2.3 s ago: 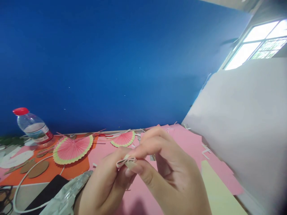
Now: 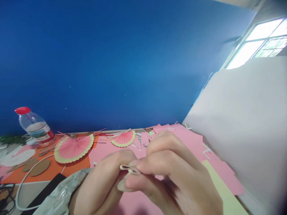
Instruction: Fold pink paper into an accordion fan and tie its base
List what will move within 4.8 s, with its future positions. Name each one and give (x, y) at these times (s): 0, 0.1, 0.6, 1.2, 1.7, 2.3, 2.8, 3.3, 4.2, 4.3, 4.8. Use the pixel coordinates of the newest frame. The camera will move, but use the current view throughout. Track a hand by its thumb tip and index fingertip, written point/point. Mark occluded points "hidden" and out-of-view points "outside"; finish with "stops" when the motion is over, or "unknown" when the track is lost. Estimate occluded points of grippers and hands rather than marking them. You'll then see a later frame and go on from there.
pink folded paper strip with yellow ends: (130, 170) (131, 170) (128, 147) (130, 140) (129, 139) (128, 160) (133, 159) (133, 156) (134, 145) (133, 143) (132, 139)
left hand: (129, 170)/(139, 179) (131, 170)/(140, 178) (138, 148)/(141, 168) (137, 142)/(139, 155) (134, 141)/(134, 155) (136, 142)/(138, 159) (141, 147)/(145, 157) (138, 149)/(141, 168) (140, 145)/(142, 163) (139, 145)/(138, 164) (137, 140)/(137, 157)
right hand: (125, 178)/(137, 182) (128, 175)/(138, 184) (139, 133)/(144, 145) (138, 125)/(142, 137) (135, 131)/(140, 139) (139, 126)/(142, 140) (146, 124)/(155, 138) (139, 134)/(146, 145) (139, 128)/(142, 144) (138, 128)/(141, 142) (134, 129)/(136, 139)

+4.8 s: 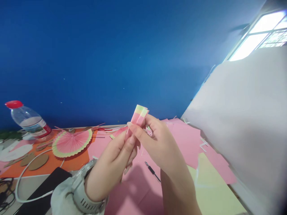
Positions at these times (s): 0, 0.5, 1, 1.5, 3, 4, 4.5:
pink folded paper strip with yellow ends: (130, 133) (136, 133) (135, 134) (140, 124) (139, 121) (144, 113) (141, 114)
left hand: (135, 133)/(135, 150) (137, 136)/(141, 155) (137, 139)/(138, 162) (139, 144)/(143, 158) (139, 139)/(141, 155) (135, 139)/(136, 159) (135, 139)/(140, 154)
right hand: (133, 122)/(135, 132) (136, 123)/(138, 130) (135, 123)/(138, 136) (137, 122)/(140, 137) (137, 123)/(145, 139) (137, 119)/(138, 132) (133, 124)/(142, 136)

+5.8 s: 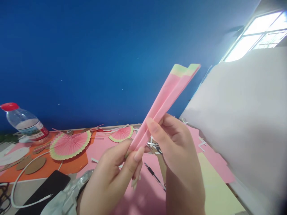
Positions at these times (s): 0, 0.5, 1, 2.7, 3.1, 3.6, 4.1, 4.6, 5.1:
pink folded paper strip with yellow ends: (158, 110) (152, 110) (157, 109) (157, 100) (136, 101) (116, 102) (107, 101) (108, 94) (114, 92)
left hand: (140, 151)/(144, 162) (138, 146)/(138, 160) (141, 145)/(150, 152) (122, 137)/(141, 158) (127, 135)/(130, 144) (126, 137)/(129, 128) (121, 134)/(124, 134) (120, 140)/(121, 160) (120, 143)/(114, 161)
right hand: (150, 115)/(152, 136) (140, 123)/(140, 140) (147, 118)/(152, 135) unknown

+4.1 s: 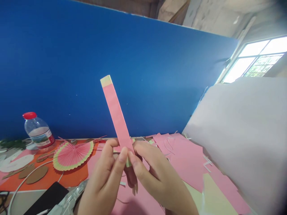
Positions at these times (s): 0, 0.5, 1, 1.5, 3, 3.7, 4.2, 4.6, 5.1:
pink folded paper strip with yellow ends: (117, 118) (118, 112) (123, 110) (131, 122) (149, 130) (150, 128) (151, 128) (136, 133) (129, 141)
left hand: (127, 148)/(129, 148) (126, 153)/(126, 172) (125, 156)/(120, 173) (131, 158)/(128, 182) (136, 171)/(126, 185) (132, 155)/(137, 169) (133, 158)/(136, 172) (134, 154)/(135, 161) (127, 149)/(127, 163)
right hand: (129, 152)/(136, 174) (131, 155)/(138, 170) (130, 157)/(140, 168) (133, 158)/(134, 176) (138, 153)/(136, 156) (137, 142)/(133, 146) (140, 136)/(134, 147) (139, 136)/(139, 144) (133, 144)/(141, 156)

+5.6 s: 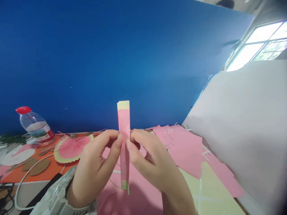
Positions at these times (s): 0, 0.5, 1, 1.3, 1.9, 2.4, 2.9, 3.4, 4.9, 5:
pink folded paper strip with yellow ends: (125, 143) (124, 141) (124, 147) (118, 157) (119, 167) (123, 165) (119, 177) (129, 183) (127, 169) (128, 170)
left hand: (119, 139)/(123, 139) (120, 140)/(122, 145) (121, 144)/(119, 159) (115, 140)/(120, 145) (113, 144)/(120, 144) (120, 151)/(122, 161) (123, 157)/(133, 167) (127, 166)/(141, 178) (125, 167)/(137, 147) (132, 169)/(143, 151)
right hand: (129, 142)/(140, 155) (126, 144)/(138, 156) (127, 145)/(138, 155) (122, 151)/(136, 163) (123, 153)/(138, 165) (128, 151)/(141, 165) (116, 173)/(142, 170) (120, 177)/(145, 160) (122, 171)/(126, 163) (123, 173)/(126, 168)

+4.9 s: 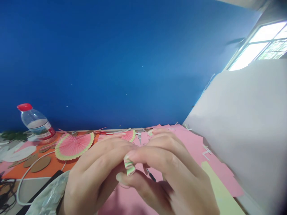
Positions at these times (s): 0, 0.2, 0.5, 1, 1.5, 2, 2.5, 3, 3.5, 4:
pink folded paper strip with yellow ends: (130, 167) (131, 168) (134, 169) (136, 172) (137, 149) (135, 141) (133, 137) (133, 138) (131, 147) (139, 139)
left hand: (127, 165)/(139, 145) (134, 167)/(145, 149) (134, 169)/(145, 153) (133, 172)/(142, 161) (133, 158)/(141, 157) (132, 146)/(140, 149) (131, 141)/(133, 156) (136, 140)/(139, 156) (138, 141)/(143, 150) (138, 148)/(144, 157)
right hand: (124, 169)/(128, 161) (126, 171)/(128, 166) (127, 170)/(132, 170) (129, 176)/(138, 176) (135, 149)/(144, 155) (136, 130)/(144, 138) (134, 128)/(136, 140) (139, 121)/(139, 134) (137, 127)/(139, 137) (145, 120)/(144, 133)

